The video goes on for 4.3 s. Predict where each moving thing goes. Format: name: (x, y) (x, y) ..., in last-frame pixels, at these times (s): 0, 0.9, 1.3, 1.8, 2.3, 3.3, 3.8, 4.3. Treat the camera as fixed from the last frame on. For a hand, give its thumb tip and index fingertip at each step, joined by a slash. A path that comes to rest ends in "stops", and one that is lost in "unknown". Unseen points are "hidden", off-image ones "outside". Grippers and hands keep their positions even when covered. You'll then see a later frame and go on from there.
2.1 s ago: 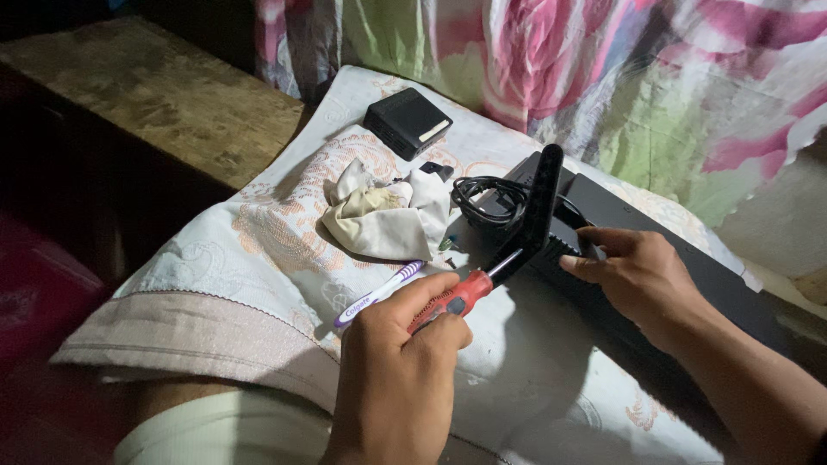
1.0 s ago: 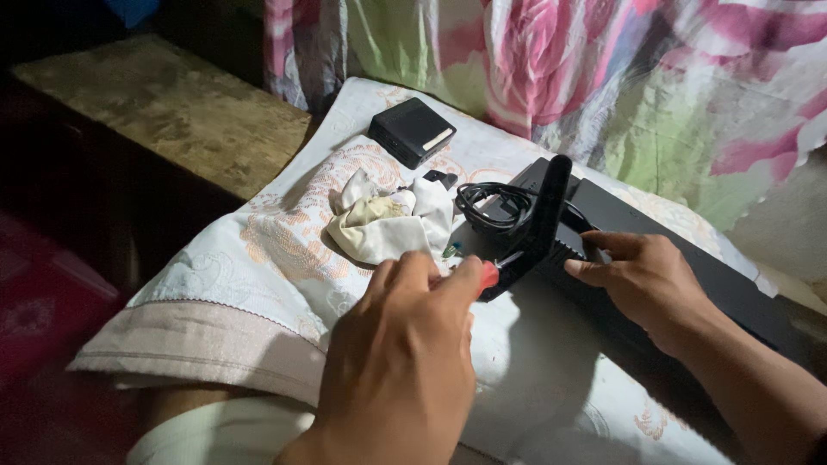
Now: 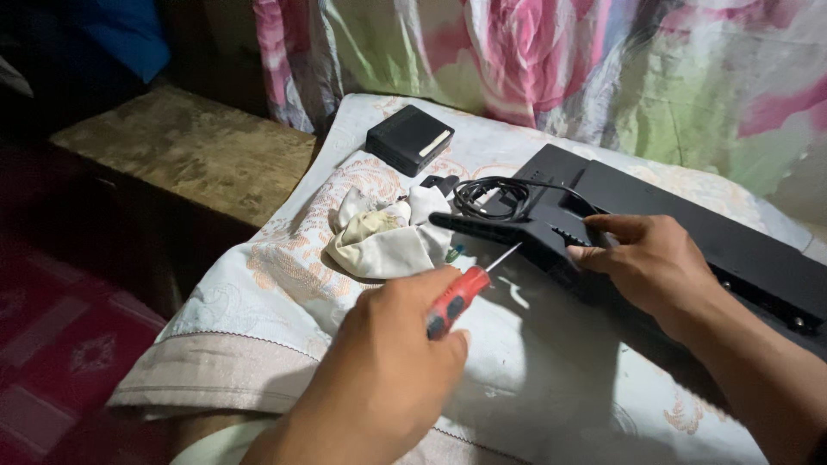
red-handled screwdriver: (464, 291) (458, 292) (469, 291) (465, 307) (466, 303) (462, 296) (466, 308) (467, 291)
left hand: (452, 333)/(446, 311) (467, 305)/(448, 329) (479, 313)/(447, 306) (473, 295)/(467, 337) (486, 320)/(443, 327) (470, 315)/(455, 305) (479, 295)/(468, 332) (479, 306)/(462, 285)

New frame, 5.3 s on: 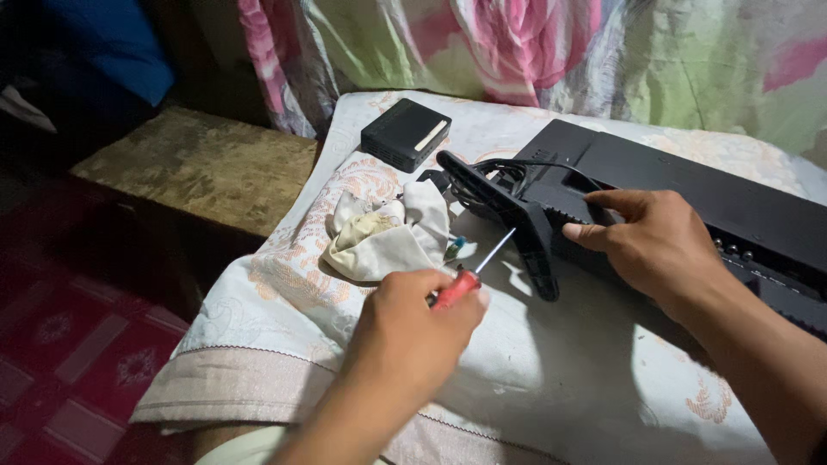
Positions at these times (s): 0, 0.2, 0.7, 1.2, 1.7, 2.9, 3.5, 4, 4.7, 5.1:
red-handled screwdriver: (457, 287) (472, 312) (466, 271) (424, 305) (509, 215) (446, 263) (458, 261) (483, 217) (496, 195) (495, 190)
black flat-screen monitor: (700, 235) (701, 234) (704, 229) (704, 229) (719, 230) (718, 224) (707, 220) (712, 214) stops
black V-shaped monitor stand leg: (526, 223) (526, 223) (533, 211) (533, 208) (536, 206) (530, 189) (545, 168) (551, 149) (550, 139) (547, 146)
left hand: (471, 299)/(456, 323) (481, 291)/(482, 316) (464, 301)/(461, 251) (449, 317)/(425, 305) (559, 229)/(516, 234) (464, 273)/(450, 261) (460, 282)/(452, 279) (482, 234)/(472, 259) (504, 200)/(482, 251) (502, 191)/(471, 232)
right hand: (567, 230)/(593, 202) (567, 228)/(594, 199) (575, 217)/(600, 189) (573, 216)/(598, 188) (576, 215)/(602, 186) (581, 206)/(602, 186) (593, 180)/(613, 164) (599, 167)/(615, 153) stops

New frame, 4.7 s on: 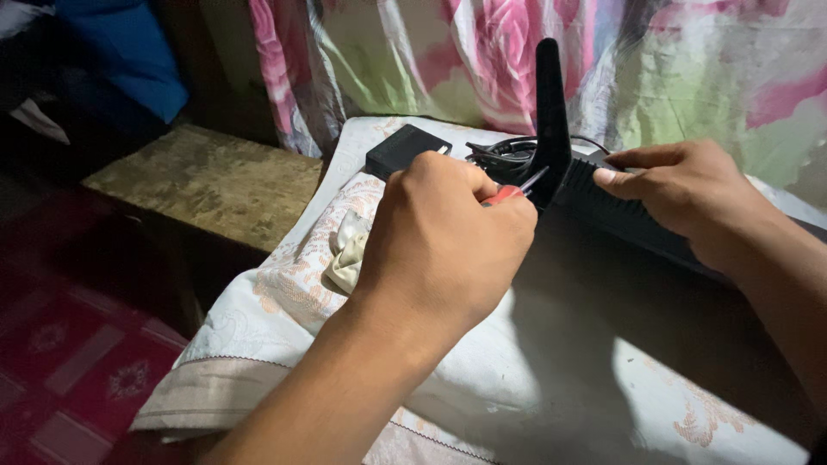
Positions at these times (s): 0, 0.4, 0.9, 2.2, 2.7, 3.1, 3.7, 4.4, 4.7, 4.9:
red-handled screwdriver: (507, 195) (505, 193) (516, 192) (502, 210) (504, 212) (495, 233) (474, 254) (464, 259) (471, 266) (473, 255)
black flat-screen monitor: (706, 226) (706, 225) (701, 223) (696, 230) (694, 230) (689, 232) (687, 234) stops
black V-shaped monitor stand leg: (552, 160) (549, 166) (547, 165) (540, 179) (541, 183) (536, 190) (534, 194) (527, 203) (525, 208) (523, 211)
left hand: (514, 199)/(492, 247) (511, 193)/(481, 232) (496, 211)/(497, 210) (498, 216)/(486, 248) (496, 223)/(493, 244) (485, 261)/(485, 261) (471, 235)/(499, 256) (467, 239)/(472, 255) (480, 254)/(479, 281) (481, 275)/(468, 277)
right hand: (600, 176)/(612, 166) (597, 179)/(611, 168) (598, 179)/(613, 167) (588, 193)/(604, 177) (586, 195)/(605, 179) (584, 201)/(603, 186) (583, 203)/(601, 187) (577, 216)/(595, 198) (576, 221)/(596, 200) (573, 223)/(592, 200)

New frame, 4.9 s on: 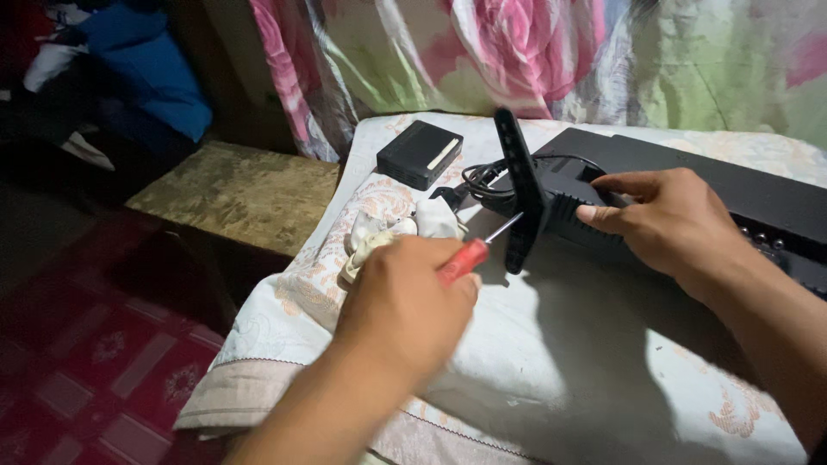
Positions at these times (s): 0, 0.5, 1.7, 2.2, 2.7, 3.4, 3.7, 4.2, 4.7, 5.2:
red-handled screwdriver: (465, 258) (459, 281) (467, 259) (453, 273) (475, 254) (463, 266) (462, 274) (484, 241) (493, 238) (480, 256)
left hand: (473, 279)/(463, 280) (454, 252)/(472, 278) (476, 277)/(472, 285) (449, 247)/(476, 272) (476, 282)/(464, 274) (465, 292)/(467, 271) (469, 248)/(463, 255) (493, 257)/(479, 284) (495, 240)/(492, 272) (477, 254)/(480, 277)

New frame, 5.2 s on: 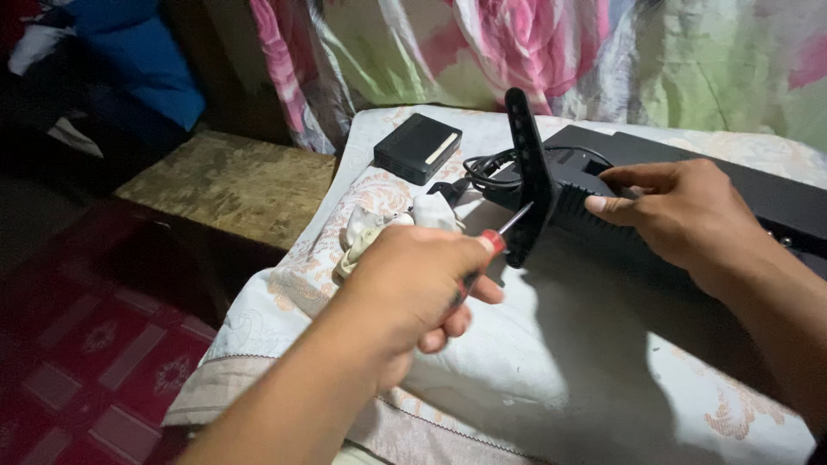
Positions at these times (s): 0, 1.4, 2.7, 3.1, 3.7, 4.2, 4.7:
red-handled screwdriver: (483, 252) (458, 258) (482, 251) (464, 276) (481, 255) (470, 279) (470, 264)
left hand: (480, 250)/(482, 273) (437, 221)/(465, 247) (483, 264)/(469, 285) (473, 250)/(482, 260) (490, 278)/(479, 285) (465, 255)/(497, 276) (478, 286)/(468, 267)

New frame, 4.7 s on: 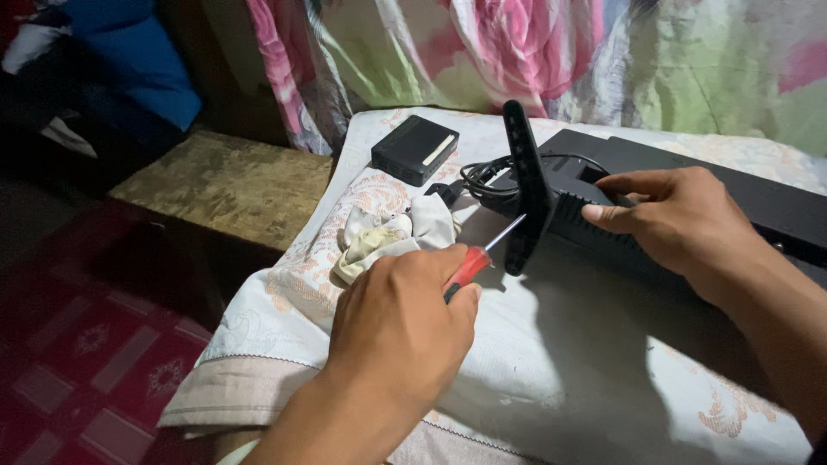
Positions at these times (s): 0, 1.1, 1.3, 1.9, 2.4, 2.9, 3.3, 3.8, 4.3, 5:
red-handled screwdriver: (469, 265) (474, 263) (466, 300) (465, 308) (475, 310) (471, 299) (482, 264) (495, 230) stops
black V-shaped monitor stand leg: (535, 204) (534, 205) (531, 216) (528, 228) (526, 228) (528, 224) (558, 185) (563, 162) (560, 163) (559, 171)
left hand: (478, 286)/(468, 267) (493, 268)/(470, 286) (478, 263)/(483, 295) (477, 282)/(479, 322) (488, 283)/(486, 331) (479, 294)/(487, 306) (488, 266)/(494, 274) (502, 230)/(505, 256) stops
right hand: (586, 213)/(604, 192) (584, 215)/(601, 196) (580, 227)/(599, 200) (576, 244)/(602, 216) (522, 216)/(543, 200) (527, 213)/(550, 209) (568, 153)/(577, 155) (575, 128)/(593, 149) (571, 137)/(592, 154) (571, 143)/(593, 159)

